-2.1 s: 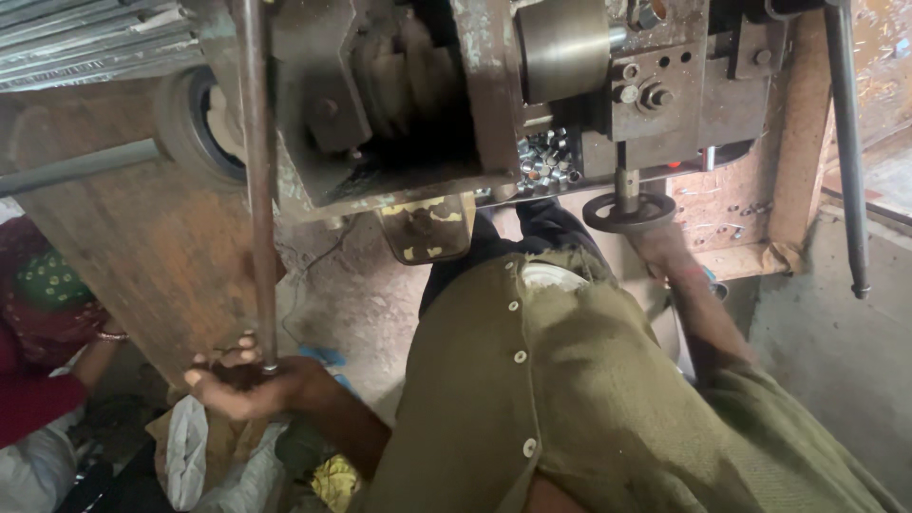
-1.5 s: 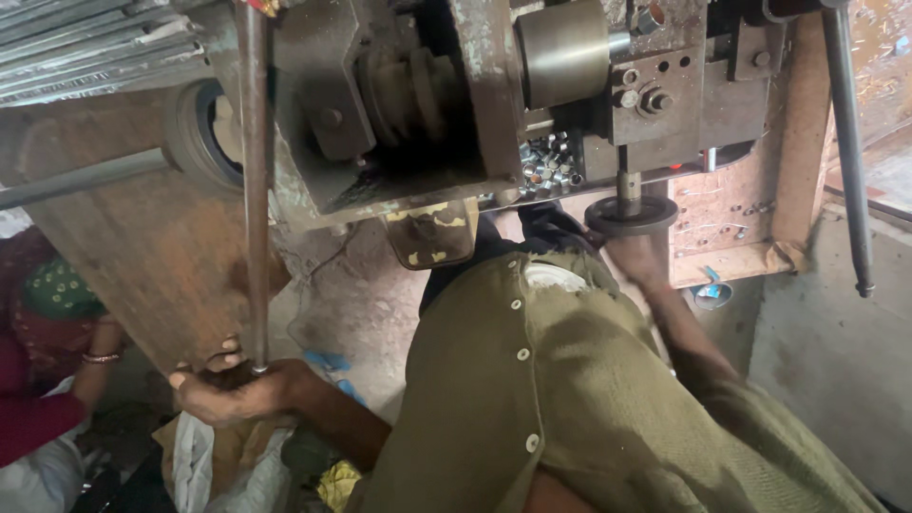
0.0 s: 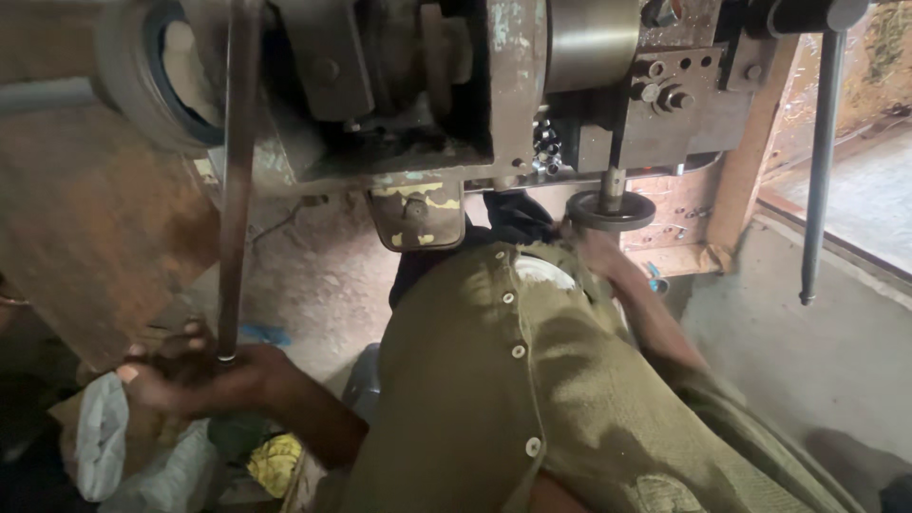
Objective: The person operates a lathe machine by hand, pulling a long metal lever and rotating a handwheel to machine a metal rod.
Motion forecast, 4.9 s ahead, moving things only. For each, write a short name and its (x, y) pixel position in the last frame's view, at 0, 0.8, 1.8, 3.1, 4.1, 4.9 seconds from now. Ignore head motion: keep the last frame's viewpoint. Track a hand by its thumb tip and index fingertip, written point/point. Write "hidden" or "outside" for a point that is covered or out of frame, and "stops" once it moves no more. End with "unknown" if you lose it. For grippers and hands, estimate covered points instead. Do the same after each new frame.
left hand: (187, 352)/(128, 376) (203, 334)/(117, 377) (213, 338)/(133, 381) (122, 380)/(142, 350) (135, 379)/(124, 353) (142, 379)/(130, 368)
right hand: (560, 228)/(564, 222) (575, 234)/(572, 229) (562, 215)/(563, 204) (598, 229)/(586, 242) (633, 229)/(607, 227) (594, 220)/(583, 202)

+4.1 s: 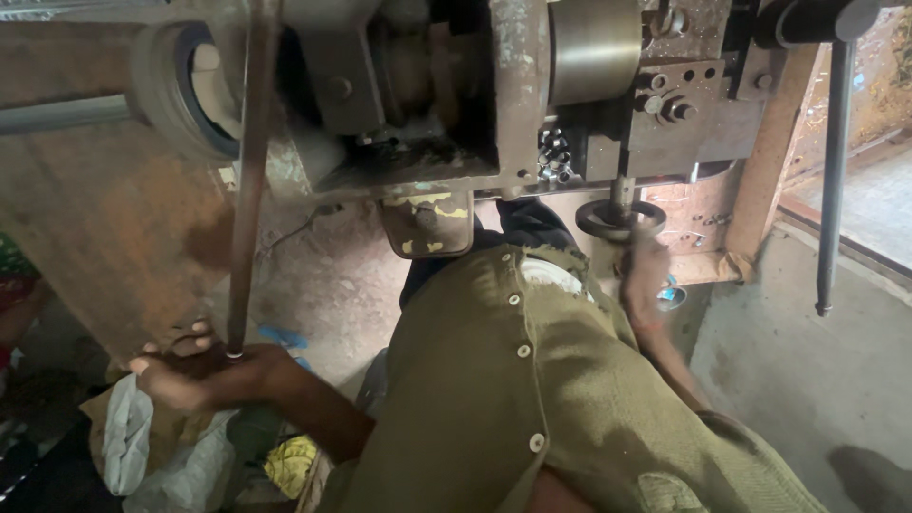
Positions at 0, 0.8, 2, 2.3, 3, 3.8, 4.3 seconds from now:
long brown metal lever: (252, 165) (267, 163) (236, 150) (239, 150) (241, 154) stops
left hand: (164, 372)/(152, 347) (169, 373)/(157, 362) (136, 374)/(151, 339) (143, 377)/(170, 352) (151, 373)/(178, 345) (130, 378)/(176, 352) (143, 377)/(170, 347)
right hand: (647, 229)/(621, 228) (608, 220)/(596, 202) (683, 213)/(630, 218) (645, 223)/(610, 244) (590, 219)/(589, 216) (614, 228)/(599, 224) (685, 217)/(632, 229)

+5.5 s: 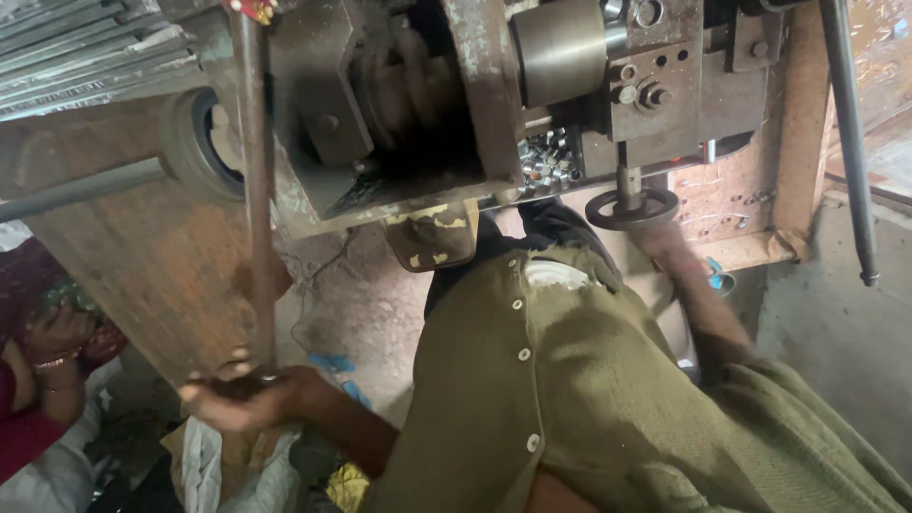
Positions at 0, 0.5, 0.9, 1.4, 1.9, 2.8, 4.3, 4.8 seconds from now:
left hand: (227, 387)/(214, 384) (184, 393)/(214, 378) (227, 383)/(192, 384) (196, 402)/(211, 381) (209, 395)/(194, 390) (194, 386)/(202, 371) (206, 390)/(186, 388) (180, 397)/(211, 373)
right hand: (617, 218)/(610, 206) (595, 226)/(596, 216) (688, 196)/(642, 196) (655, 209)/(631, 232) (635, 241)/(619, 242) (596, 232)/(599, 231) (588, 224)/(585, 215) (644, 229)/(628, 224)

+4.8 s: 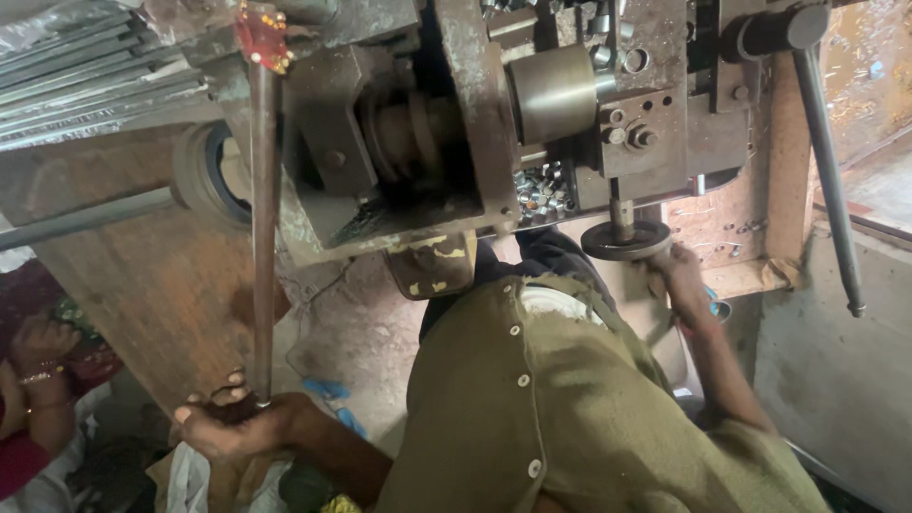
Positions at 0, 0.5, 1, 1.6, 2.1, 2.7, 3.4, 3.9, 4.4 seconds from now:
left hand: (188, 421)/(218, 397) (214, 411)/(222, 397) (188, 422)/(219, 400) (231, 412)/(192, 421) (192, 414)/(202, 401) (188, 419)/(230, 400) (188, 420)/(223, 400) (200, 412)/(207, 398) (234, 402)/(210, 409)
right hand: (642, 255)/(627, 250) (676, 229)/(638, 228) (681, 224)/(644, 248) (617, 278)/(607, 277) (585, 260)/(580, 259) (645, 232)/(623, 238) (694, 225)/(645, 254) (654, 245)/(651, 252) (595, 242)/(603, 243)

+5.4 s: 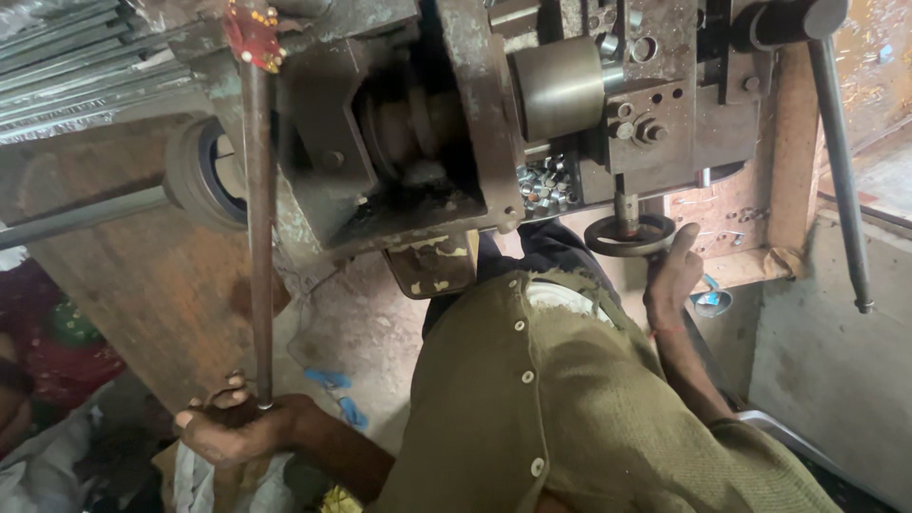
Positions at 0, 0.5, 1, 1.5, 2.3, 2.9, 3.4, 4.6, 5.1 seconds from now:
left hand: (191, 423)/(226, 409) (185, 428)/(219, 400) (186, 421)/(218, 403) (181, 428)/(207, 395) (180, 424)/(202, 400) (181, 426)/(204, 397) (193, 419)/(215, 399) stops
right hand: (696, 225)/(649, 237) (675, 227)/(646, 254) (634, 261)/(627, 268) (577, 249)/(582, 243) (692, 227)/(645, 228) (683, 225)/(642, 249) (648, 258)/(637, 265) (672, 224)/(639, 219) (694, 218)/(647, 242)

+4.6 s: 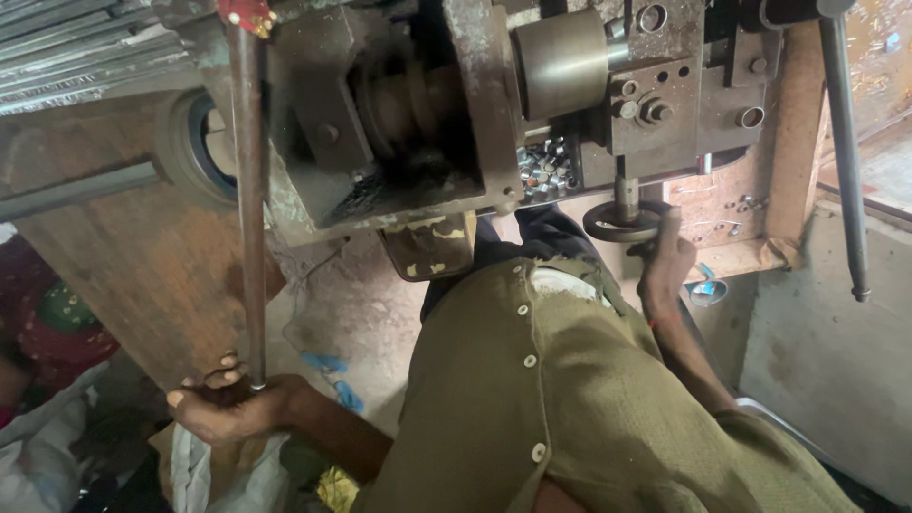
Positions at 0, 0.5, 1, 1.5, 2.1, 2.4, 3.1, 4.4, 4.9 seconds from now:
left hand: (179, 406)/(217, 387) (186, 410)/(216, 381) (191, 409)/(209, 388) (205, 409)/(205, 388) (183, 424)/(187, 396) (177, 413)/(216, 392) (197, 412)/(200, 383) (199, 400)/(210, 390) (204, 397)/(193, 392)
right hand: (676, 213)/(643, 208) (698, 208)/(650, 231) (599, 224)/(596, 215) (613, 227)/(590, 223) (598, 234)/(600, 224) (677, 219)/(637, 220) (618, 237)/(612, 245) (583, 243)/(592, 226) (692, 212)/(646, 212)

